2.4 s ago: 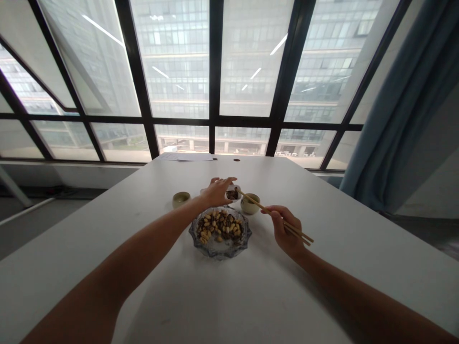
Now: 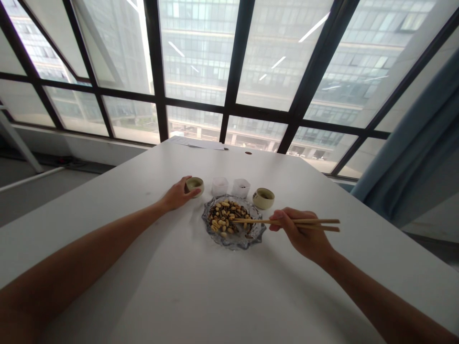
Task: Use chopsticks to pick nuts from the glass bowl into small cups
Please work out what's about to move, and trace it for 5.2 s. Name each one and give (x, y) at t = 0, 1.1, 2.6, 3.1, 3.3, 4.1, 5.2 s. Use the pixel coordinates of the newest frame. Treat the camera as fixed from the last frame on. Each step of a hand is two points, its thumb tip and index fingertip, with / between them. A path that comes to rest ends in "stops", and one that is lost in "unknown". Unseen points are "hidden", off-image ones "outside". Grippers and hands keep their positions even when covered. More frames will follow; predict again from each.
wooden chopsticks: (287, 223) (280, 227) (292, 217) (336, 198) (333, 203) (318, 206) (287, 211)
left hand: (200, 189)/(193, 177) (200, 190)/(193, 178) (201, 191)/(193, 180) (259, 202)/(257, 182) (260, 207)/(260, 191) (261, 208)/(261, 191) (203, 188)/(195, 176)
right hand: (276, 209)/(271, 222) (268, 217)/(264, 223) (299, 208)/(282, 211) (351, 189)/(326, 193) (346, 192)/(323, 198) (322, 195)/(306, 203) (277, 198)/(277, 215)

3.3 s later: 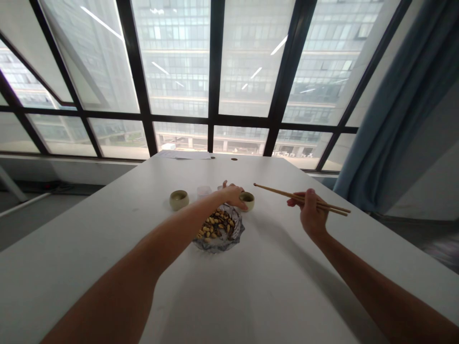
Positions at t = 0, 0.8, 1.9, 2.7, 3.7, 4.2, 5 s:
wooden chopsticks: (302, 199) (289, 203) (259, 211) (254, 213) (267, 214) (256, 236) (261, 226)
left hand: (245, 210)/(245, 194) (246, 211)/(246, 194) (190, 199)/(182, 188) (190, 199)/(183, 188) (192, 206)/(184, 192) (192, 209)/(185, 191) (192, 210)/(187, 191)
right hand: (309, 187)/(295, 195) (290, 193)/(281, 201) (249, 201)/(253, 215) (242, 208)/(248, 218) (270, 204)/(264, 214) (254, 246)/(247, 237) (260, 216)/(253, 224)

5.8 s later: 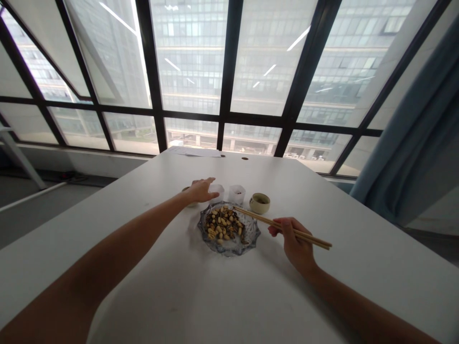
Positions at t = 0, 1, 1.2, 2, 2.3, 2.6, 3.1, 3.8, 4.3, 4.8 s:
wooden chopsticks: (283, 226) (297, 214) (296, 213) (273, 209) (260, 205) (266, 215) (267, 220) (265, 221) (268, 219) (270, 222)
left hand: (218, 194)/(215, 178) (240, 200)/(244, 178) (239, 200)/(246, 176) (217, 188)/(215, 179) (200, 190)/(196, 182) (199, 193)/(190, 184) stops
right hand: (284, 217)/(274, 223) (301, 205)/(289, 210) (295, 204)/(286, 208) (262, 190)/(266, 214) (255, 190)/(254, 208) (259, 202)/(258, 215) (252, 212)/(255, 225) stops

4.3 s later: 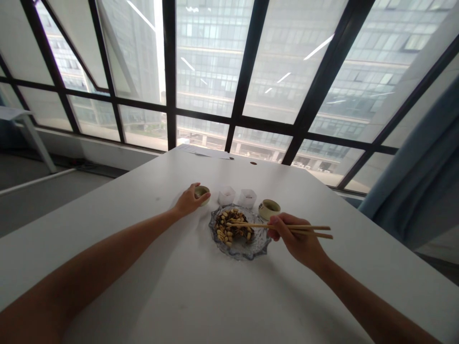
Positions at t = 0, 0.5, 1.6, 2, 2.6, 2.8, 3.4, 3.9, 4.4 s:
wooden chopsticks: (281, 227) (285, 231) (292, 235) (292, 228) (271, 209) (265, 223) (265, 222) (281, 221) (287, 230)
left hand: (209, 193)/(199, 184) (210, 195)/(200, 185) (209, 207)/(210, 188) (210, 207)/(210, 187) (212, 207)/(209, 187) (212, 206)/(207, 187) (212, 205)/(205, 187) (211, 200)/(201, 187) (207, 195)/(199, 179)
right hand: (270, 217)/(269, 232) (269, 219)/(271, 235) (297, 224)/(285, 233) (298, 216)/(286, 225) (261, 194)/(254, 211) (257, 212)/(256, 227) (251, 215)/(255, 230) (286, 208)/(278, 220) (294, 219)/(280, 227)

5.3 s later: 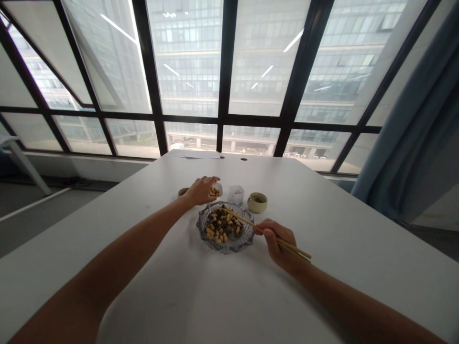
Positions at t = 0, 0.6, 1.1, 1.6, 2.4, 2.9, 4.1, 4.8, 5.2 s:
wooden chopsticks: (267, 234) (297, 203) (300, 203) (277, 205) (265, 204) (264, 210) (248, 194) (271, 204) (250, 227)
glass bowl of nuts: (226, 227) (226, 227) (226, 227) (226, 227) (226, 227) (226, 227) (226, 227) (226, 227) (226, 243)
left hand: (215, 198)/(220, 181) (237, 196)/(236, 181) (235, 198)/(240, 180) (238, 199)/(244, 179) (215, 188)/(213, 183) (198, 197)/(191, 185) (198, 197)/(192, 186) (197, 199)/(190, 185) (196, 198)/(188, 185)
right hand: (265, 227)/(257, 230) (301, 191)/(287, 201) (303, 190)/(289, 200) (272, 203)/(268, 205) (254, 192)/(256, 211) (257, 198)/(256, 211) (237, 187)/(244, 199) (278, 191)/(269, 204) (254, 213)/(247, 226)

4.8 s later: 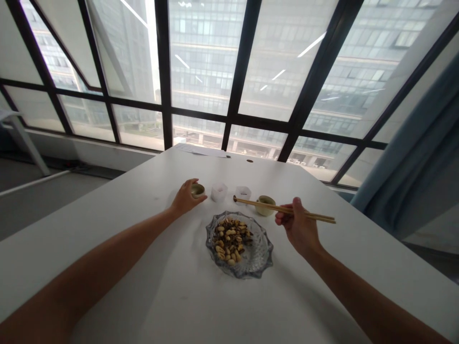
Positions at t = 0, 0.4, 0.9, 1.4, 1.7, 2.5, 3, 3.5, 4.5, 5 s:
wooden chopsticks: (285, 209) (264, 230) (260, 214) (268, 212) (266, 214) (268, 219) (278, 212) (288, 221) (281, 208) (288, 211)
glass bowl of nuts: (240, 245) (239, 245) (239, 223) (240, 219) (239, 219) (233, 219) stops
left hand: (205, 197)/(199, 181) (204, 195)/(196, 181) (204, 195)/(197, 182) (204, 195)/(197, 182) (206, 196)/(200, 182) (211, 207)/(214, 187) (204, 196)/(204, 181) (205, 195)/(203, 179) (244, 199)/(251, 179) (243, 199)/(245, 180)
right hand: (295, 198)/(282, 209) (271, 218)/(259, 229) (264, 202)/(256, 214) (268, 198)/(261, 212) (265, 201)/(258, 214) (274, 204)/(264, 217) (287, 199)/(275, 211) (285, 208)/(274, 219) (279, 205)/(274, 210) (286, 197)/(278, 211)

